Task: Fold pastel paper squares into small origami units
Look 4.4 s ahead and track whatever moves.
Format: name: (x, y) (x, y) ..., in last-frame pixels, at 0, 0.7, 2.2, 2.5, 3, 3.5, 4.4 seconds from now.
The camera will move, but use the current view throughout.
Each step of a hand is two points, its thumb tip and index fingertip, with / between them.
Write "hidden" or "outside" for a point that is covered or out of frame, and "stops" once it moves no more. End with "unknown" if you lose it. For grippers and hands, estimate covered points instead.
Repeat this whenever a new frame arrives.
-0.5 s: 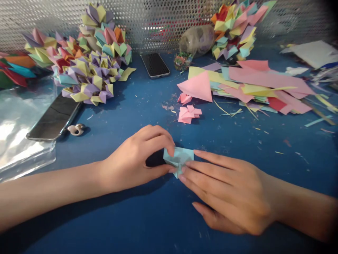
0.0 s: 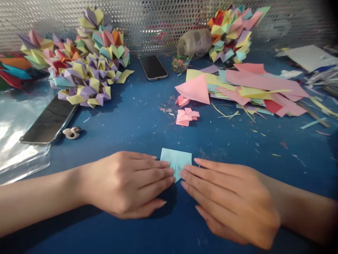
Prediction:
light blue origami paper: (176, 162) (176, 163) (183, 177) (182, 176) (180, 175) (179, 175) (182, 172)
left hand: (163, 201)/(174, 183) (161, 217)/(177, 185) (159, 200)/(177, 186) (159, 211)/(175, 192) (158, 217)/(175, 194) (155, 220)/(172, 194) (157, 221)/(175, 188)
right hand: (198, 206)/(182, 190) (204, 166)/(187, 161) (192, 198)/(191, 195) (191, 189)/(194, 190) (188, 185)/(190, 183) (186, 180)/(191, 183) (202, 163)/(181, 163)

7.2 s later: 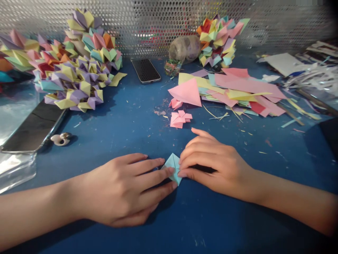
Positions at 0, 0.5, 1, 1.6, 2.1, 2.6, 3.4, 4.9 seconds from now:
light blue origami paper: (174, 169) (176, 169) (175, 168) (174, 167) (176, 167) (178, 169) (151, 108) (149, 114)
left hand: (155, 206)/(175, 188) (155, 207)/(180, 190) (154, 206)/(179, 189) (155, 204)/(182, 185) (153, 202)/(180, 185) (155, 206)/(182, 187) (158, 106)/(159, 101) (153, 111)/(152, 102)
right hand: (181, 171)/(184, 172) (185, 170)/(188, 168) (184, 170)/(188, 167) (179, 169)/(188, 165) (179, 164)/(184, 151) (204, 167)/(191, 168) (166, 103)/(169, 102) (159, 131)/(164, 127)

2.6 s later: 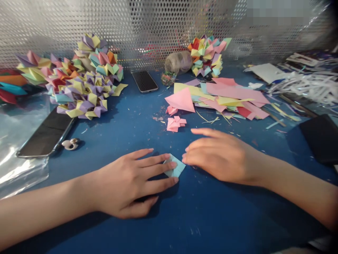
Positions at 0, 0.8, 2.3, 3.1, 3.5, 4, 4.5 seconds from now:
light blue origami paper: (174, 167) (150, 115) (149, 120) (152, 132) (154, 124) stops
left hand: (155, 200)/(178, 183) (156, 113)/(157, 109) (152, 117)/(151, 110) (159, 130)/(157, 117) (155, 123)/(155, 107) (155, 122)/(154, 117) (156, 123)/(151, 118)
right hand: (196, 164)/(185, 165) (163, 111)/(165, 110) (157, 134)/(162, 131) (159, 128)/(153, 125) (163, 121)/(159, 119) (168, 110)/(159, 104) (159, 124)/(155, 120)

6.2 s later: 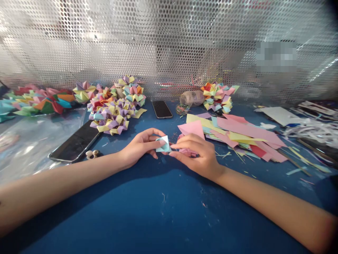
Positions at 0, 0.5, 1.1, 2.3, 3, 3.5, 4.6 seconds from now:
light blue origami paper: (163, 145) (164, 156) (164, 158) (171, 134) (170, 138) stops
left hand: (167, 142)/(166, 138) (170, 154)/(165, 149) (173, 157)/(164, 150) (166, 146)/(161, 133) (166, 148)/(164, 141) (167, 149)/(163, 141) (168, 149)/(169, 144)
right hand: (172, 153)/(173, 149) (173, 153)/(168, 146) (173, 155)/(173, 153) (175, 142)/(175, 134) (173, 146)/(171, 139) (174, 146)/(171, 140) (175, 147)/(170, 141)

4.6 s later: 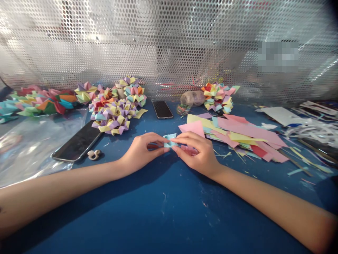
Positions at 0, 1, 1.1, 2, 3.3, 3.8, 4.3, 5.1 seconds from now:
left hand: (169, 149)/(170, 144) (168, 151)/(171, 146) (168, 150)/(171, 145) (170, 151)/(169, 147) (167, 144)/(160, 141) (169, 147)/(166, 138) (169, 146)/(163, 140) (169, 147)/(161, 141)

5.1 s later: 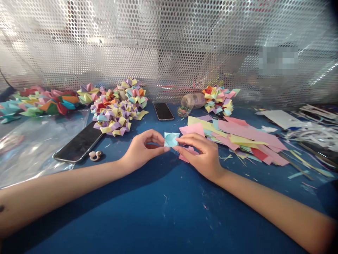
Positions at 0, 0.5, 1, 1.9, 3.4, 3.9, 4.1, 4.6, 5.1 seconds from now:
light blue origami paper: (171, 140) (171, 142) (170, 144) (170, 146) (168, 149) (170, 147) stops
right hand: (177, 146)/(175, 142) (177, 148)/(174, 144) (175, 150)/(172, 146) (173, 151)/(172, 145) (171, 148)/(170, 147) (170, 154)/(170, 140) (172, 150)/(173, 140) (172, 148)/(176, 141) (173, 151)/(176, 140)

